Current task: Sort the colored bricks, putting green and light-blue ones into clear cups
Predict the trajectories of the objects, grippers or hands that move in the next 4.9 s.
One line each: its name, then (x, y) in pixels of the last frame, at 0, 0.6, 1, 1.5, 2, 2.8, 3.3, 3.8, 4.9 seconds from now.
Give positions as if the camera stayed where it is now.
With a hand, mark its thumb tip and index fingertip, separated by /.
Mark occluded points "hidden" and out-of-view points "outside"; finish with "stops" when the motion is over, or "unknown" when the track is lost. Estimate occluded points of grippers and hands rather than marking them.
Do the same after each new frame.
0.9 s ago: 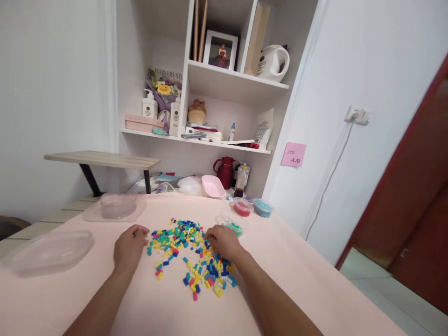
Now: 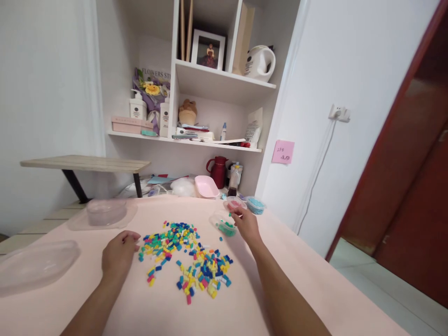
right hand: (232, 214)/(229, 214) (193, 248)/(186, 245) (197, 240)/(192, 242) (229, 214)/(225, 215) (201, 235)/(192, 229) (200, 250)/(185, 251) (198, 246)/(185, 238) (203, 245)/(187, 239) (199, 246)/(187, 248)

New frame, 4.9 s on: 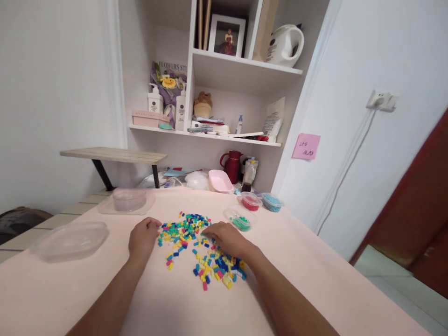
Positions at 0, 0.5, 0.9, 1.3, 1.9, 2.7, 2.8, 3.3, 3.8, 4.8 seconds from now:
right hand: (214, 237)/(202, 238) (217, 244)/(200, 242) (239, 214)/(228, 209) (226, 225)/(216, 224) (218, 237)/(207, 239) (242, 215)/(235, 209) (233, 219)/(225, 214) (194, 255)/(187, 251) (199, 244)/(189, 237) (215, 238)/(206, 239)

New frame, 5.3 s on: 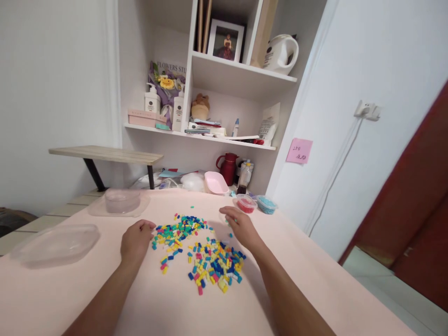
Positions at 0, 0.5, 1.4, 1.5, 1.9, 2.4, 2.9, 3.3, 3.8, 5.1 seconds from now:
small green brick: (192, 207) (192, 207) (192, 207) (192, 207) (192, 207) (192, 207) (188, 181) hidden hidden hidden
left hand: (146, 229)/(153, 229) (147, 228)/(154, 229) (147, 228)/(154, 228) (148, 228)/(154, 228) (143, 229)/(151, 226) (146, 228)/(150, 223) (144, 225)/(153, 225) (151, 223)/(155, 222) (146, 223)/(152, 215) (204, 283)/(208, 255)
right hand: (228, 216)/(219, 213) (215, 232)/(207, 230) (232, 214)/(229, 213) (243, 209)/(240, 206) (237, 210)/(231, 207) (202, 198)/(202, 194) (199, 203)/(195, 205) (185, 213)/(181, 215) (212, 242)/(206, 226) (261, 201)/(249, 201)

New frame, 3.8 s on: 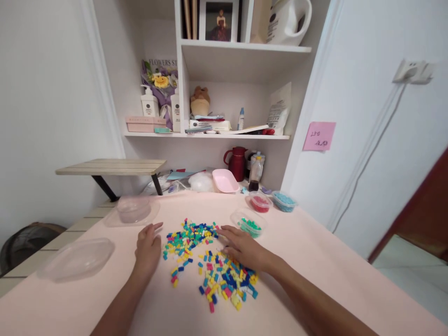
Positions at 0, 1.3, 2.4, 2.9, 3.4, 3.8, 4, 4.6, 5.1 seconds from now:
pile of mostly yellow and blue bricks: (227, 280) (234, 277) (240, 277) (244, 278) (245, 279) (246, 280) (252, 276) (259, 276) (260, 275)
left hand: (155, 235)/(161, 225) (219, 295)/(221, 264) (240, 251)/(238, 237) (230, 250)/(234, 240) unknown
right hand: (224, 251)/(216, 233) (274, 207)/(261, 206) (281, 205)/(265, 206) (288, 202)/(271, 202) (283, 204)/(267, 203) (282, 203)/(267, 204) (283, 203)/(268, 204) stops

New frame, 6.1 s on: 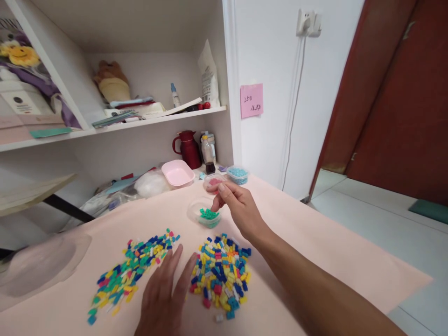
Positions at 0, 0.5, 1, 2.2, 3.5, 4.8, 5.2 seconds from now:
pile of mostly yellow and blue bricks: (221, 272) (229, 268) (189, 277) stops
left hand: (198, 310)/(192, 265) (235, 299)/(220, 246) (108, 261)/(123, 243) (118, 268)/(122, 253) (100, 268)/(110, 259) (102, 265)/(115, 262) (100, 265)/(114, 262)
right hand: (220, 184)/(208, 192) (209, 198)/(200, 206) (213, 209)/(213, 201) (156, 260)/(145, 263) (171, 252)/(167, 234) (214, 248)/(211, 252) (210, 211)/(211, 198)

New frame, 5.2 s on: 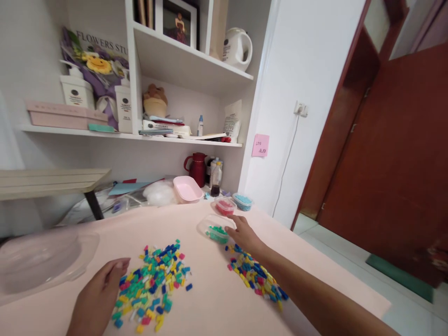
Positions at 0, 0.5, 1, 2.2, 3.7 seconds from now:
clear cup of green bricks: (216, 230) (201, 226) stops
small green brick: hidden hidden hidden (179, 291) (212, 216)
right hand: (228, 228)/(227, 217) (221, 236)/(215, 219) (210, 265)/(196, 260) (198, 283)/(185, 295) (211, 221)/(211, 222)

